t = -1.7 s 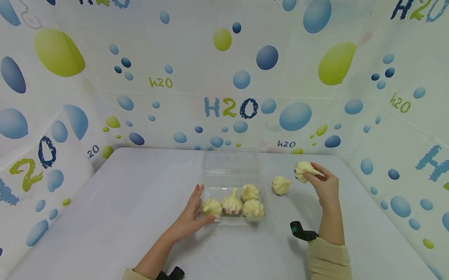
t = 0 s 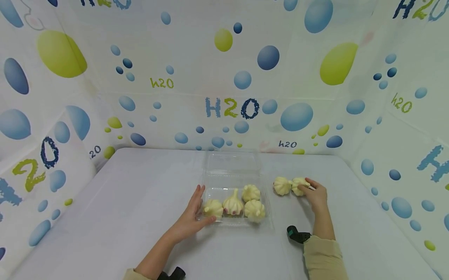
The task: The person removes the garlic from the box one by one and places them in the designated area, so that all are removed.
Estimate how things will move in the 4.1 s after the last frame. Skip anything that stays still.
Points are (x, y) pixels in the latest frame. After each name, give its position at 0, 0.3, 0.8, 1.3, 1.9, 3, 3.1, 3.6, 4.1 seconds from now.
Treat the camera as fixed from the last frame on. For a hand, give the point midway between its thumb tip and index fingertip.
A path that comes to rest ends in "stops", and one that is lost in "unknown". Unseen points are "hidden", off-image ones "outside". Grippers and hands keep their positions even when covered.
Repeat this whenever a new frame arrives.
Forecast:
right hand: (297, 182) (296, 182) (297, 180) (302, 173) (306, 163) (277, 159) (275, 159) (265, 161) (255, 165)

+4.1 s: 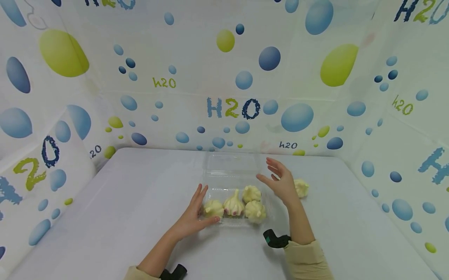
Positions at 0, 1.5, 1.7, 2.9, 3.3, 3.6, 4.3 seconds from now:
pale garlic bulb: (252, 194) (252, 194) (250, 193) (249, 186) (251, 183) (254, 182) (266, 178)
right hand: (257, 166) (239, 184) (238, 187) (239, 183) (241, 180) (245, 178) (257, 174)

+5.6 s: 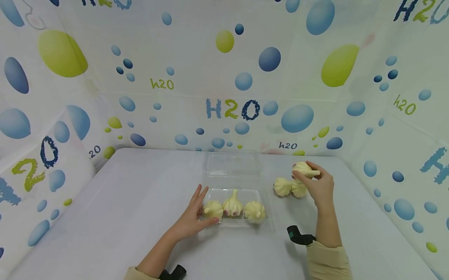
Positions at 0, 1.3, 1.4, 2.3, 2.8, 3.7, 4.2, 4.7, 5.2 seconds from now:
pale garlic bulb: (302, 170) (323, 178) (322, 180) (318, 189) stops
right hand: (295, 166) (317, 172) (316, 173) (311, 183) (310, 182) (315, 177) (316, 172) (315, 168) (304, 168)

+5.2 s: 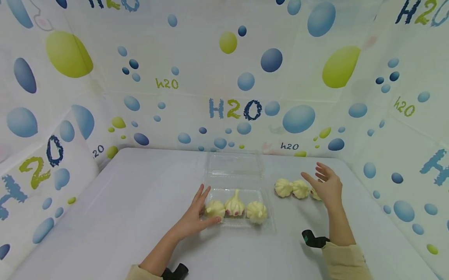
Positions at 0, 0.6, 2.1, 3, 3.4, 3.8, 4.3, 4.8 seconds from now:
right hand: (306, 169) (287, 170) (244, 176) (223, 183) (213, 190) (206, 198) (203, 202) (202, 204)

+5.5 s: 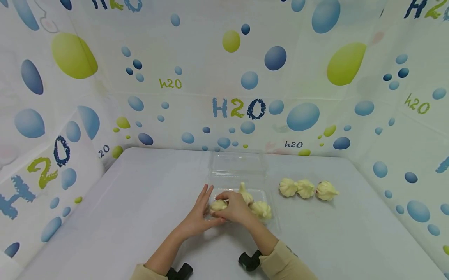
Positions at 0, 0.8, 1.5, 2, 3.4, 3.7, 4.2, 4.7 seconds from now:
pale garlic bulb: (220, 208) (223, 203) (231, 196) (240, 193) (275, 181) (281, 180) (289, 184) (293, 193)
right hand: (208, 207) (212, 199) (220, 191) (230, 188) (267, 176) (274, 174) (283, 177) (285, 187)

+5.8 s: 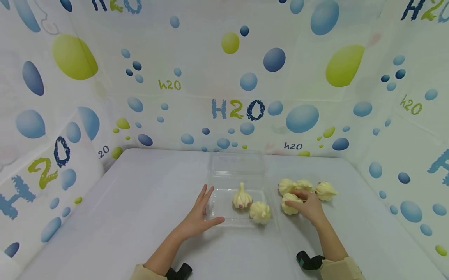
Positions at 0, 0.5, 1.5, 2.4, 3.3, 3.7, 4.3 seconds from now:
right hand: (283, 196) (285, 194) (289, 184) (273, 181) (248, 181) (241, 182) (235, 183)

